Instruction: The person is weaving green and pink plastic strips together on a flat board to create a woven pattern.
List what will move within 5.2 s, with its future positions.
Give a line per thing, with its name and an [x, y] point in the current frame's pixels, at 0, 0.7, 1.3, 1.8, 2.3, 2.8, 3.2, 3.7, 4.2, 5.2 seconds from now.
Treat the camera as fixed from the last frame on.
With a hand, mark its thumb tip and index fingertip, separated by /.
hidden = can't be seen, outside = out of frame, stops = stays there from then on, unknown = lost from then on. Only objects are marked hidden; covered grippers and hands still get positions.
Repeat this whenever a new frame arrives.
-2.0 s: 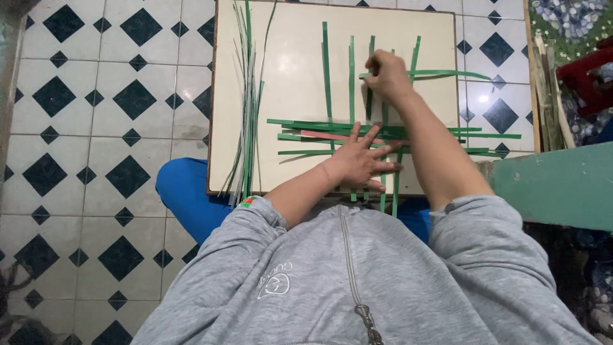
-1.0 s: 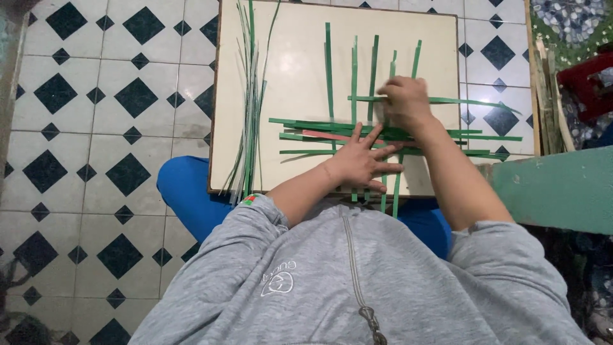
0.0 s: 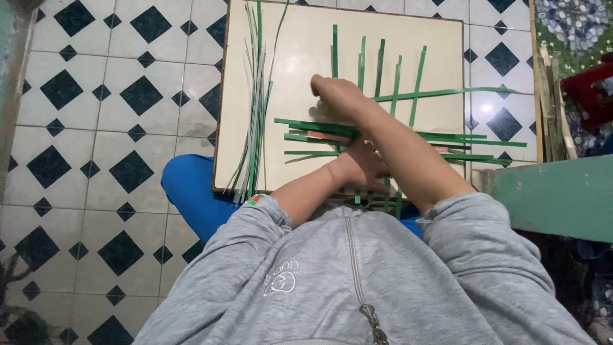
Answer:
green plastic strip: [417, 95] [405, 95] [391, 121] [393, 124] [391, 124] [390, 122] [389, 122] [391, 123] [387, 126] [385, 127]
left hand: [387, 196]/[401, 170] [390, 195]/[405, 171] [390, 194]/[406, 169] [391, 192]/[409, 167] [320, 161]/[334, 115] [319, 159]/[332, 119] [324, 158]/[336, 126] [334, 163]/[344, 121] [324, 163]/[341, 121] [346, 182]/[358, 131]
right hand: [325, 109]/[317, 97] [416, 89]/[410, 90] [399, 118]/[395, 119] [409, 161]/[404, 115] [417, 162]/[410, 123] [418, 157]/[411, 119] [418, 158]/[409, 119] [414, 157]/[408, 117] [404, 161]/[404, 123] [403, 161]/[404, 124]

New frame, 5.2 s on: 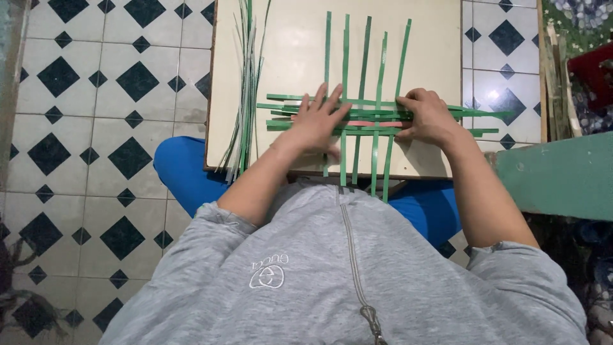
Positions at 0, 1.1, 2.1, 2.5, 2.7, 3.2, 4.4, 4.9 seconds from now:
long green plastic strip: [258, 72] [258, 72] [256, 49] [268, 31] outside hidden [518, 98] [491, 95]
left hand: [338, 160]/[350, 107] [378, 150]/[374, 113] [360, 143]/[350, 125] [375, 144]/[369, 112] [376, 146]/[372, 111] [373, 144]/[369, 108] stops
right hand: [398, 139]/[399, 101] [385, 147]/[396, 93] [263, 59]/[265, 61] [278, 20]/[279, 26] outside [561, 73]/[559, 82] [512, 99]/[515, 98] [482, 96]/[473, 93]

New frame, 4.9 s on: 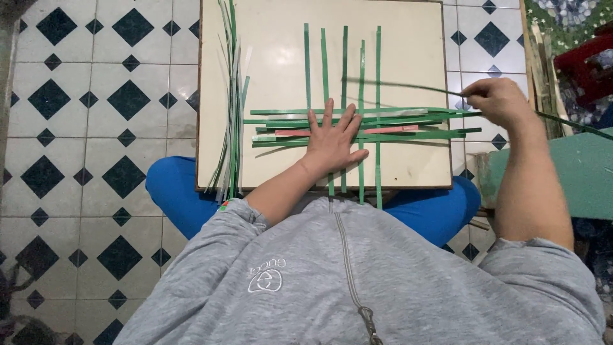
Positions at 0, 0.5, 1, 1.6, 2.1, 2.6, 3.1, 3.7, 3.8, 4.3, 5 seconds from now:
long green plastic strip: [479, 98] [463, 65] [498, 78] [469, 93] [468, 95] [470, 98] [466, 90] [472, 95] [482, 104] [469, 101] [469, 107]
left hand: [369, 152]/[360, 114] [370, 150]/[360, 113] [369, 149]/[359, 113] [368, 149]/[359, 112] [369, 150]/[360, 112] [370, 150]/[360, 114] [368, 150]/[360, 114] [367, 149]/[364, 116] [367, 150]/[365, 118] [367, 148]/[365, 118] [368, 153]/[373, 126]
right hand: [470, 99]/[462, 96] [458, 52]/[441, 53] [475, 70]/[466, 70] [454, 91]/[451, 97] [453, 93]/[450, 99] [437, 87]/[440, 73] [379, 82]/[373, 74] [377, 83]/[377, 76] [378, 82]/[377, 76] [368, 85]/[368, 77] [391, 96]/[391, 89]

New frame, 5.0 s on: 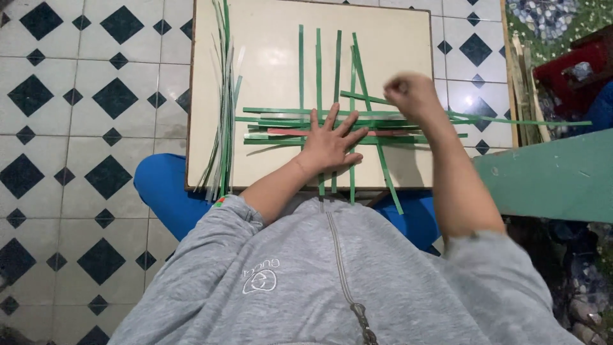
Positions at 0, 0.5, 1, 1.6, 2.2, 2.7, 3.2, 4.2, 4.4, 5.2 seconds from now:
long green plastic strip: [462, 116] [462, 116] [462, 116] [457, 110] [442, 119] [440, 113] [427, 108] [395, 102] [393, 99] [399, 99]
left hand: [363, 156]/[367, 130] [366, 160]/[368, 134] [369, 166]/[372, 137] [371, 166]/[365, 140] [370, 166]/[365, 139] stops
right hand: [386, 102]/[385, 95] [376, 198]/[376, 180] [375, 204]/[375, 185] [363, 109]/[360, 105] [360, 92]/[355, 89] [347, 88]/[344, 83] [336, 98]/[333, 91] [316, 56]/[312, 56] [307, 64]/[304, 61] [396, 103]/[391, 96]

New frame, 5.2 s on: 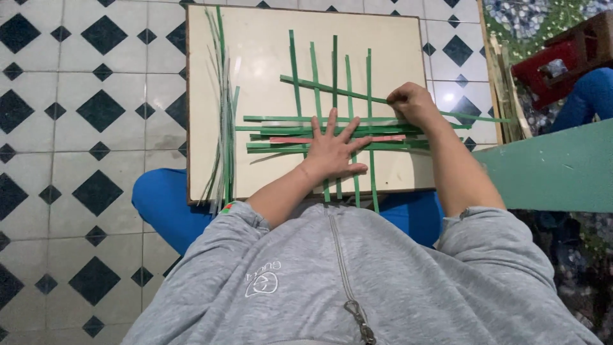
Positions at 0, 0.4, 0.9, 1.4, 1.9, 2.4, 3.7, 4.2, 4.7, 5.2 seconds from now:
long green plastic strip: [395, 102] [380, 106] [376, 101] [362, 100] [363, 116] stops
left hand: [369, 169]/[369, 139] [369, 168]/[368, 140] [367, 164]/[362, 127] [370, 168]/[367, 142] [364, 169]/[362, 135] [374, 171]/[374, 141] [297, 167]/[301, 116] [302, 164]/[300, 118] [304, 170]/[312, 114] [307, 171]/[312, 111]
right hand: [391, 105]/[386, 99] [357, 87]/[352, 80] [275, 94]/[278, 94] [332, 92]/[334, 86] [330, 113]/[330, 112] [388, 113]/[382, 112] [388, 160]/[376, 112] [388, 156]/[375, 112] [381, 167]/[369, 116] [379, 168]/[368, 111]

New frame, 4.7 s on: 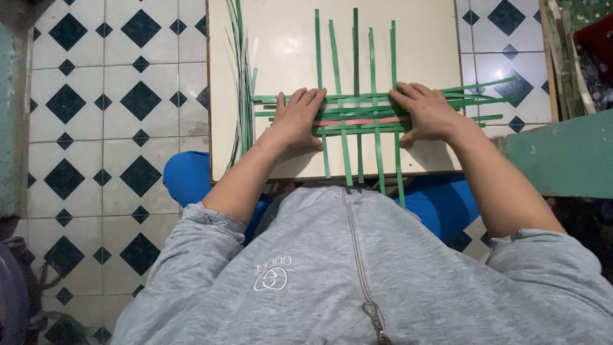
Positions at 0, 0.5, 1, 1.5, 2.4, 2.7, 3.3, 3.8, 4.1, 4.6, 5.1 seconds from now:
left hand: [317, 150]/[325, 91] [320, 150]/[326, 88] [322, 151]/[322, 96] [354, 152]/[347, 95] [340, 153]/[333, 98] [342, 155]/[332, 98] [338, 152]/[329, 93] [310, 148]/[308, 89] [315, 152]/[319, 92] [321, 151]/[320, 95] [322, 155]/[328, 90]
right hand: [401, 146]/[388, 91] [398, 146]/[386, 86] [397, 147]/[382, 88] [393, 149]/[383, 87] [394, 151]/[383, 89] [393, 152]/[382, 89] [392, 145]/[386, 82] [385, 144]/[383, 83] [345, 155]/[333, 94] [343, 154]/[332, 95] [352, 135]/[352, 73]

